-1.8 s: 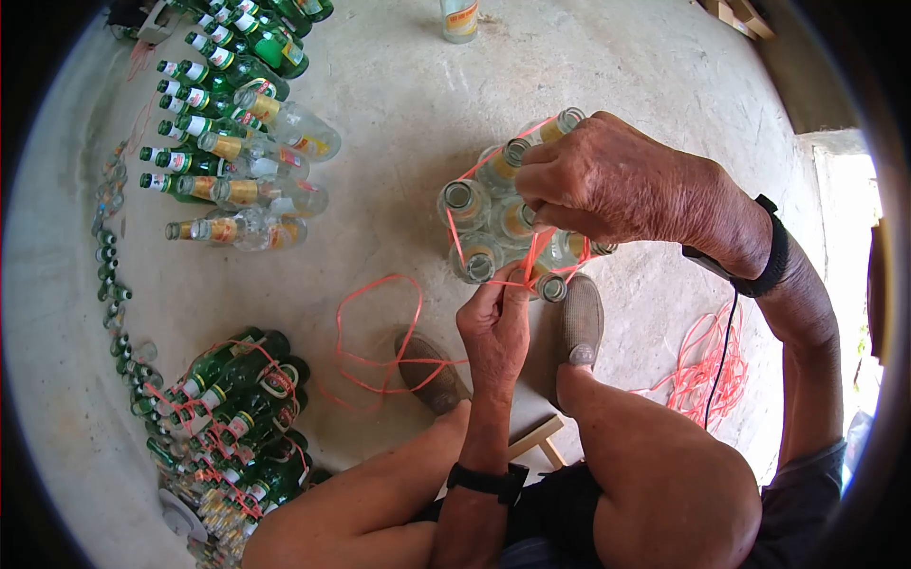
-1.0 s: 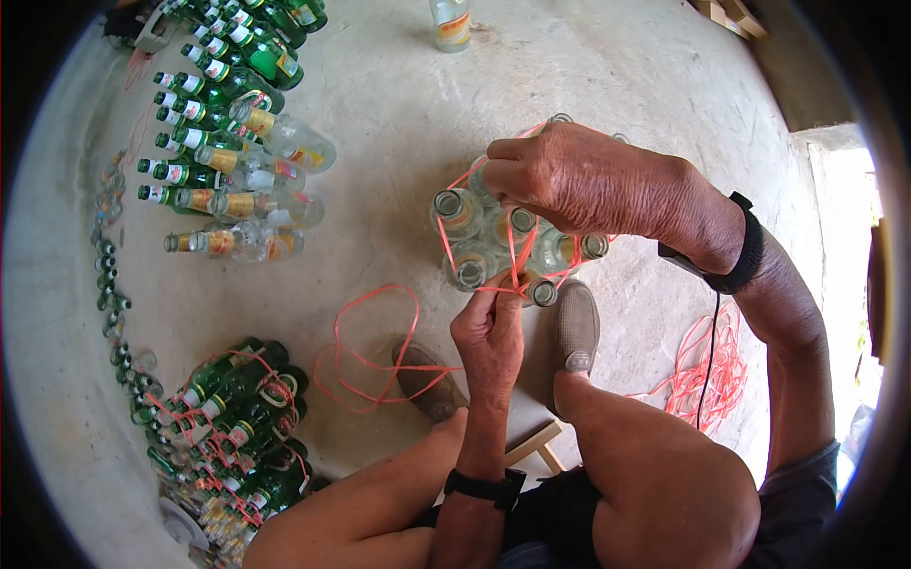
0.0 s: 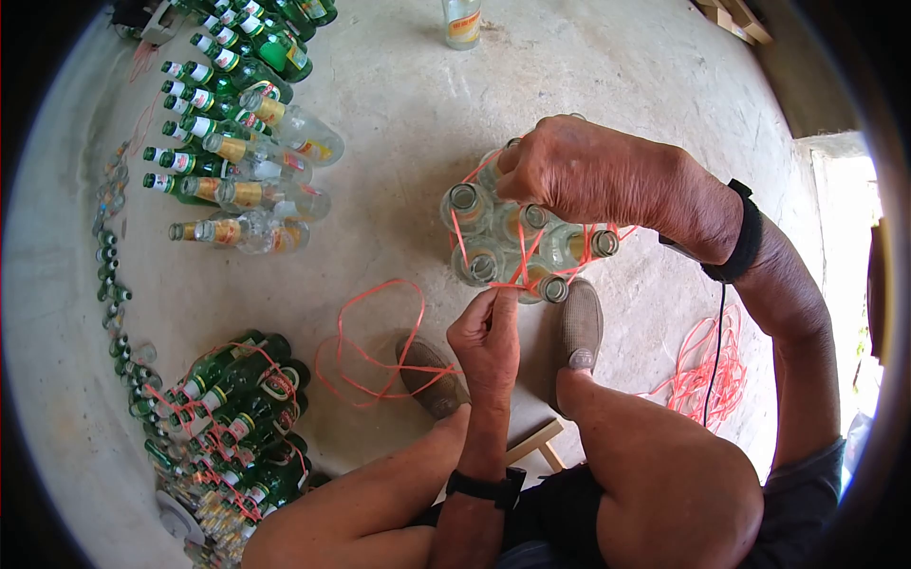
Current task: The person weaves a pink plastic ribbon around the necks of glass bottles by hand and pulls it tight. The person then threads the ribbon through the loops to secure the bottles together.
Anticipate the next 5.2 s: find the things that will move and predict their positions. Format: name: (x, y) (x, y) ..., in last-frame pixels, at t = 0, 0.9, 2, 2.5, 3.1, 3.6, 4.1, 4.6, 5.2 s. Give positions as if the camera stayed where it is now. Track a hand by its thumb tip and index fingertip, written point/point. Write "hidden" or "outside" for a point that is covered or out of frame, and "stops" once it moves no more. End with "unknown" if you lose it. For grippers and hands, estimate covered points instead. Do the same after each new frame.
pink plastic ribbon: (521, 279) (509, 293) (500, 299) (502, 300) (527, 289) (512, 275) (493, 272) (481, 267) (489, 301)
bundle of clear glass bottles: (524, 216) (524, 216) (552, 221) (560, 220) (566, 214) (568, 207) (566, 204) (559, 207) (566, 222)
left hand: (507, 289)/(514, 286) (495, 313)/(498, 341) (469, 338)/(470, 370) (470, 336)/(468, 370) (487, 287)/(484, 325) (476, 231)/(478, 262) (456, 237)/(454, 266) (449, 247)/(446, 274) (479, 304)/(476, 319)
right hand: (537, 199)/(535, 195) (548, 306)/(534, 252) (547, 310)/(568, 287) (547, 306)/(565, 285) (548, 308)/(562, 293) (551, 305)/(569, 295) (550, 307)/(567, 290) (559, 306)/(568, 294) (600, 317)/(610, 305)

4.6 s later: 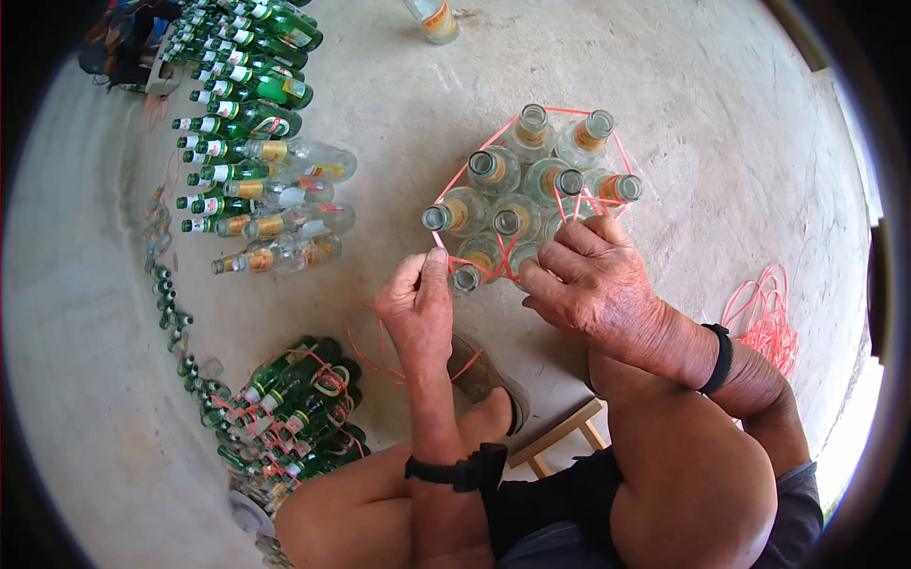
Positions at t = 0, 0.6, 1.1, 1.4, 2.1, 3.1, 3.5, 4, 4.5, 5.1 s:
pink plastic ribbon: (470, 263) (487, 293) (507, 296) (511, 295) (521, 292) (521, 285) (511, 282) (511, 278) (516, 280) (518, 286)
left hand: (436, 250)/(438, 274) (477, 298)/(477, 311) (501, 302)/(501, 310) (504, 300)/(503, 307) (515, 295)/(516, 299) (518, 290)/(520, 287) (516, 285)/(516, 280) (522, 276)/(521, 275) (526, 273)/(534, 272) (526, 269)/(531, 279)
right hand: (547, 294)/(549, 283) (590, 302)/(595, 290) (605, 284)/(612, 271) (606, 275)/(603, 264) (609, 271)/(619, 258) (588, 286)/(596, 274) (541, 283)/(533, 281) (531, 278)/(533, 273) (533, 282)/(533, 272) (538, 283)/(533, 275)

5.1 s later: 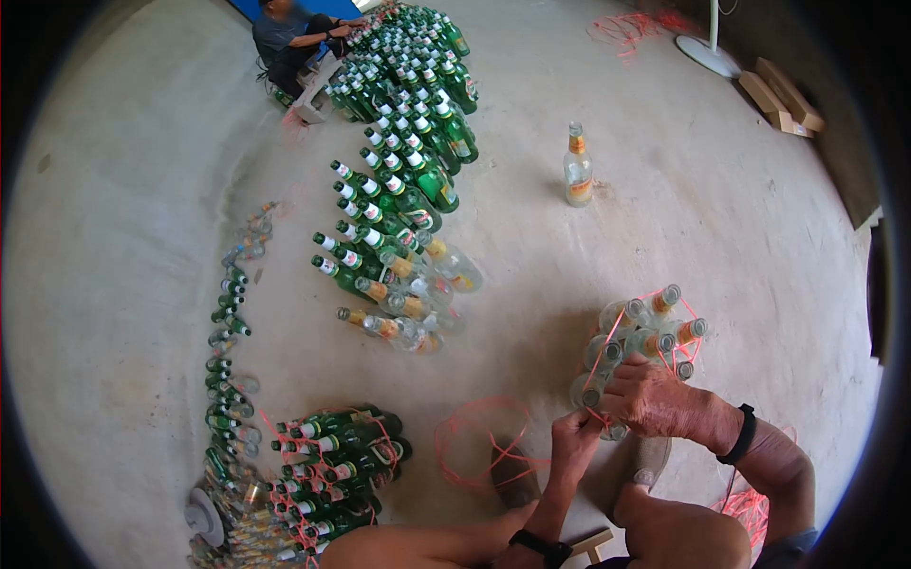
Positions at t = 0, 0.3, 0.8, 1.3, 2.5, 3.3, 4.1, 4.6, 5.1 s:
left hand: (603, 407)/(602, 416) (601, 409)/(601, 418) (606, 409)/(607, 410) (608, 407)/(610, 406) (600, 413)/(600, 422) (562, 426)/(563, 437) (546, 422)/(543, 440) (583, 413)/(582, 429) (591, 413)/(587, 428)
right hand: (617, 415)/(618, 409) (620, 416)/(622, 408) (625, 412)/(632, 403) (640, 391)/(650, 384) (644, 364)/(648, 368) (637, 383)/(640, 370) (612, 443)/(613, 404) (608, 432)/(613, 406) (643, 444)/(661, 406)

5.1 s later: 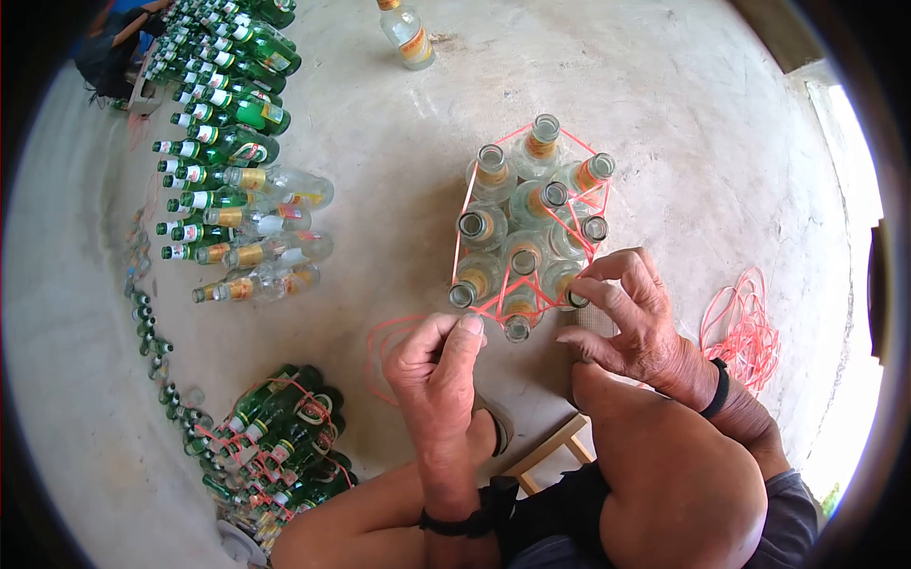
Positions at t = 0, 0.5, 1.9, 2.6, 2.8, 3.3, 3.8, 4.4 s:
pink plastic ribbon: (484, 312) (489, 310) (494, 311) (488, 314) (495, 317) (559, 317) (594, 304) (563, 293)
left hand: (469, 318)/(473, 340) (476, 318)/(480, 340) (493, 323)/(493, 343) (492, 326)/(490, 348) (499, 331)/(497, 349) (590, 342)/(583, 358) (600, 318)/(595, 337) (544, 285)/(540, 291)
right hand: (566, 338)/(574, 283) (588, 267)/(596, 234) (606, 190)/(599, 162) (595, 178)/(597, 156) (591, 171)/(590, 151) (541, 152)/(540, 139) (519, 152)/(507, 135) (599, 311)/(592, 292)

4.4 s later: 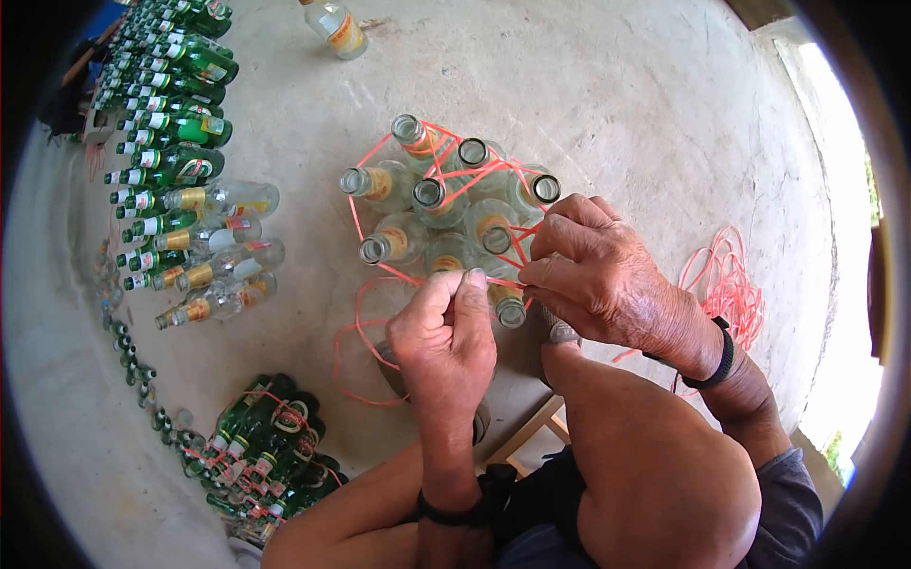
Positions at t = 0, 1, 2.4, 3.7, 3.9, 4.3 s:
pink plastic ribbon: (501, 282) (483, 296) (468, 317) (460, 308) (463, 308) (467, 303)
left hand: (478, 276)/(476, 282) (466, 302)/(464, 309) (450, 332)/(446, 337) (452, 321)/(450, 323) (450, 322)/(447, 325) (449, 304)/(451, 306)
right hand: (547, 296)/(535, 277) (516, 286)/(525, 281) (514, 333)/(502, 311) (503, 335)/(504, 310) (504, 336)/(502, 312) (504, 335)/(490, 307)

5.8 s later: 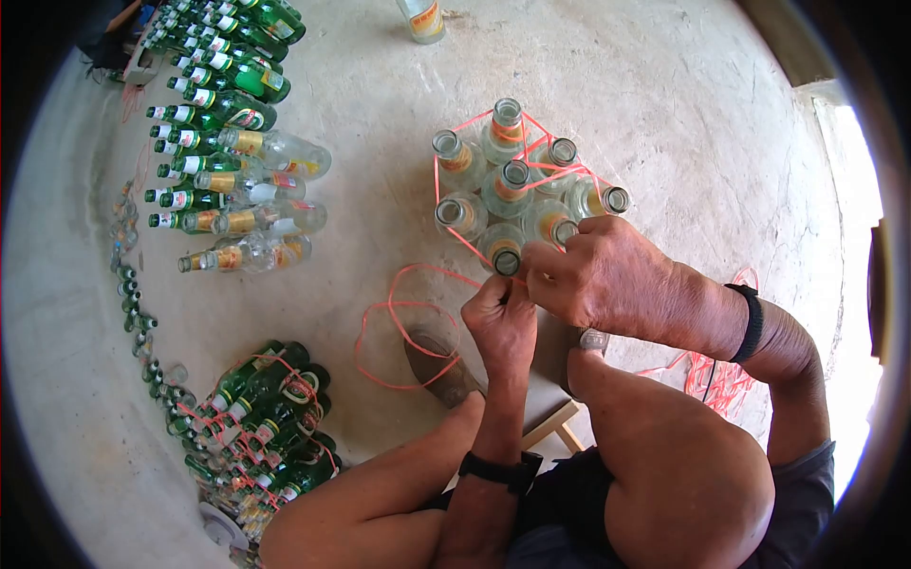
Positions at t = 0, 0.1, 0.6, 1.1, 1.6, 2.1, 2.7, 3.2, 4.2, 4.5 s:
pink plastic ribbon: (512, 279) (513, 279) (509, 279) (510, 279) (509, 279) (532, 287) (540, 283) (539, 282) (521, 288) (518, 287)
left hand: (523, 269)/(520, 298) (525, 269)/(519, 299) (531, 270)/(523, 298) (528, 272)/(521, 293) (531, 280)/(522, 296) (535, 272)/(529, 292) (536, 269)/(532, 295) (532, 273)/(536, 279) (489, 301)/(488, 329) (485, 302)/(482, 330)
right hand: (566, 289)/(557, 276) (566, 288)/(560, 275) (559, 284)/(558, 274) (561, 286)/(562, 277) (562, 286)/(550, 277) (563, 286)/(552, 275) (596, 238)/(599, 235) (567, 218)/(575, 210) (573, 222)/(563, 204) (571, 250)/(560, 225)

